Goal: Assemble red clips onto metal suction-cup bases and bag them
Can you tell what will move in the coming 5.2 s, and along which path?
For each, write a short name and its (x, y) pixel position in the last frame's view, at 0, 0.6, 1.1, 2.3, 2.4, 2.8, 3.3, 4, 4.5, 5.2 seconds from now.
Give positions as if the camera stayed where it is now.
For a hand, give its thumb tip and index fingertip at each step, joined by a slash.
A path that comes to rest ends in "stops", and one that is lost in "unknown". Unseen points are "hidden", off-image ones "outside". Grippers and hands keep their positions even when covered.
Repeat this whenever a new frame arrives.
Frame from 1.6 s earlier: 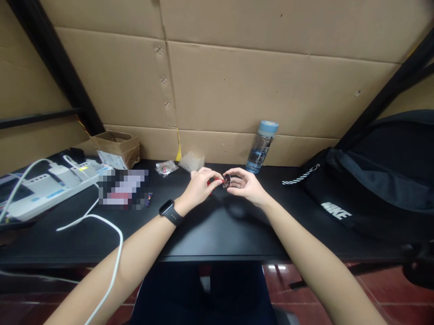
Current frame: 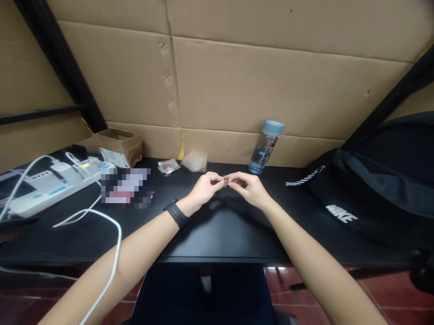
round metal suction-cup base: (226, 182) (226, 183) (224, 184) (240, 184) (240, 184) (240, 184) (240, 184) hidden hidden hidden
round metal suction-cup base: hidden hidden hidden (257, 191) (256, 190) (256, 190) (255, 184) (230, 180) (228, 180) (225, 180)
small red clip: (227, 182) (225, 186) (228, 183) (242, 182) (242, 182) (242, 182) (242, 182) hidden hidden hidden
left hand: (229, 181)/(227, 187) (224, 173)/(230, 176) (232, 191)/(230, 182) (213, 194)/(214, 193) (214, 193)/(214, 193) (216, 193)/(214, 194) (220, 179)/(218, 181) (226, 179)/(226, 181) stops
right hand: (229, 184)/(227, 183) (233, 180)/(231, 182) (236, 178)/(235, 180) (253, 181)/(250, 179) (256, 196)/(251, 184) (258, 197)/(251, 186) (259, 192)/(250, 181) (233, 190)/(233, 170) (230, 189)/(233, 170) (229, 182)/(227, 177)

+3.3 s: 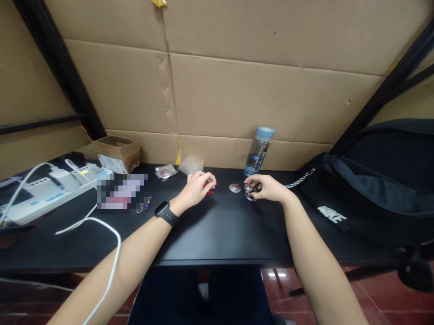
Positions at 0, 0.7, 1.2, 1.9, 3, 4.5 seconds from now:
round metal suction-cup base: (250, 188) (225, 183) (223, 184) (220, 184) (221, 190) (227, 198)
small red clip: hidden (220, 184) (220, 185) (220, 183) (226, 187) (225, 194)
left hand: (215, 183)/(214, 185) (221, 183)/(221, 185) (222, 183)/(221, 185) (221, 183)/(220, 187) (226, 195)/(225, 189) (228, 194)/(229, 198)
right hand: (253, 196)/(245, 185) (227, 193)/(228, 174) (225, 193)/(227, 174) (224, 186)/(222, 181) (230, 183)/(229, 185) (236, 186)/(235, 187)

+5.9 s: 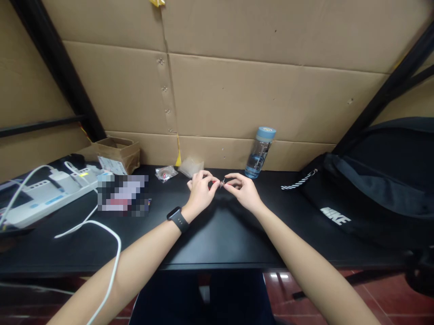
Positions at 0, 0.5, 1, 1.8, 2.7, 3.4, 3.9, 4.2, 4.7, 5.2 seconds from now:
round metal suction-cup base: (224, 182) (222, 181) (223, 185) (236, 177) (237, 177) (238, 177) (246, 176) (248, 210) (250, 220) (243, 232)
round metal suction-cup base: (221, 183) (219, 182) (221, 185) (234, 178) (235, 178) (235, 177) (244, 177) (245, 211) (248, 221) (241, 232)
small red clip: (231, 182) (227, 184) (226, 187) (239, 180) (240, 180) (242, 181) hidden hidden hidden hidden
small clear plastic bag: hidden hidden hidden (194, 168) (198, 171) (194, 169) (195, 155) (213, 220) (221, 228) (217, 226)
left hand: (218, 182)/(219, 184) (219, 182)/(219, 185) (218, 182)/(220, 184) (198, 177)/(197, 165) (200, 179)/(201, 172) (198, 177)/(197, 171) (191, 171)/(190, 155) (200, 231)/(206, 222) (222, 252)/(229, 237) (225, 259)/(228, 241)
right hand: (225, 186)/(225, 178) (223, 185)/(221, 174) (220, 193)/(218, 178) (234, 183)/(235, 171) (235, 183)/(236, 171) (235, 184)/(236, 171) (243, 183)/(245, 171) (245, 223)/(247, 205) (246, 229)/(250, 213) (239, 239)/(239, 224)

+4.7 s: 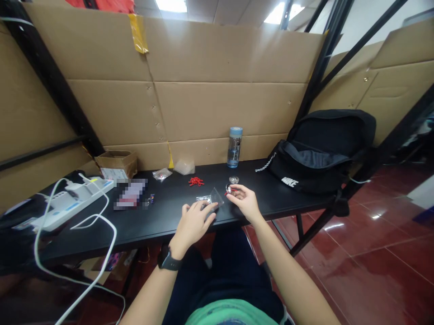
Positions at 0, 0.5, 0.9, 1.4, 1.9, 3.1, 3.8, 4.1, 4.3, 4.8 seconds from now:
round metal suction-cup base: (230, 190) (226, 198) (225, 202) (224, 200) (223, 201) (214, 198) hidden hidden hidden hidden
round metal suction-cup base: (229, 191) (224, 199) (223, 203) (223, 201) (222, 202) (212, 199) hidden hidden hidden hidden
small clear plastic bag: (211, 199) (208, 198) (209, 197) (213, 194) (210, 193) (207, 194) (202, 194) stops
right hand: (228, 196)/(230, 187) (224, 203)/(223, 194) (222, 207)/(220, 199) (222, 206)/(220, 198) (222, 207)/(220, 201) (218, 201)/(215, 201) (212, 200)/(209, 201) (208, 197)/(212, 195) stops

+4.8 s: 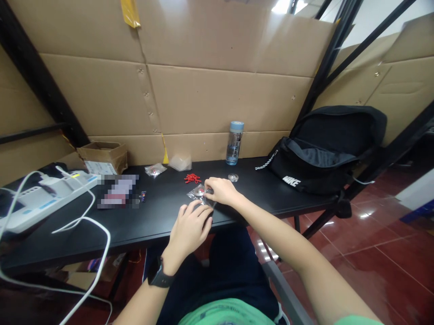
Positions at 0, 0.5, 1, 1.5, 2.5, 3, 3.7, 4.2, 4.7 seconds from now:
small clear plastic bag: (198, 194) (203, 196) (205, 194) (211, 203) (213, 207) (212, 211) (162, 161) (163, 166) (160, 167)
left hand: (210, 217)/(214, 211) (194, 211)/(200, 197) (199, 202)/(198, 205) (202, 204)/(196, 196) (211, 213)/(211, 202) (207, 226)/(208, 207) (158, 164)/(158, 165) (162, 166)/(159, 166) (190, 168)/(191, 165)
right hand: (205, 194)/(208, 191) (216, 188)/(210, 189) (215, 197)/(215, 199) (216, 199)/(219, 207) (215, 201)/(211, 206) stops

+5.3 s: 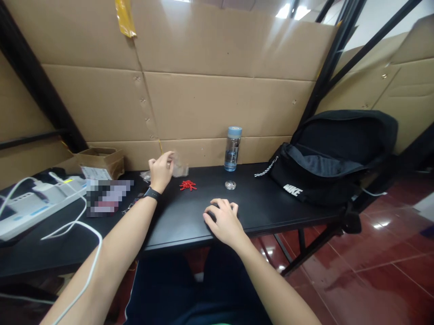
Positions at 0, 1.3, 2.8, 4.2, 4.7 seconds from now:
small clear plastic bag: (176, 164) (157, 162) (215, 182) hidden hidden
round metal suction-cup base: (231, 184) (231, 184) (235, 171) (200, 171) (198, 172)
small red clip: hidden hidden (194, 187) (192, 172) (193, 171)
left hand: (173, 161)/(175, 155) (162, 164)/(163, 160) (194, 185)/(193, 186) (195, 172)/(196, 172) (194, 173)/(196, 172)
right hand: (206, 214)/(206, 215) (206, 215)/(207, 214) (231, 178)/(231, 171) (195, 179)/(196, 166) (194, 179)/(196, 167)

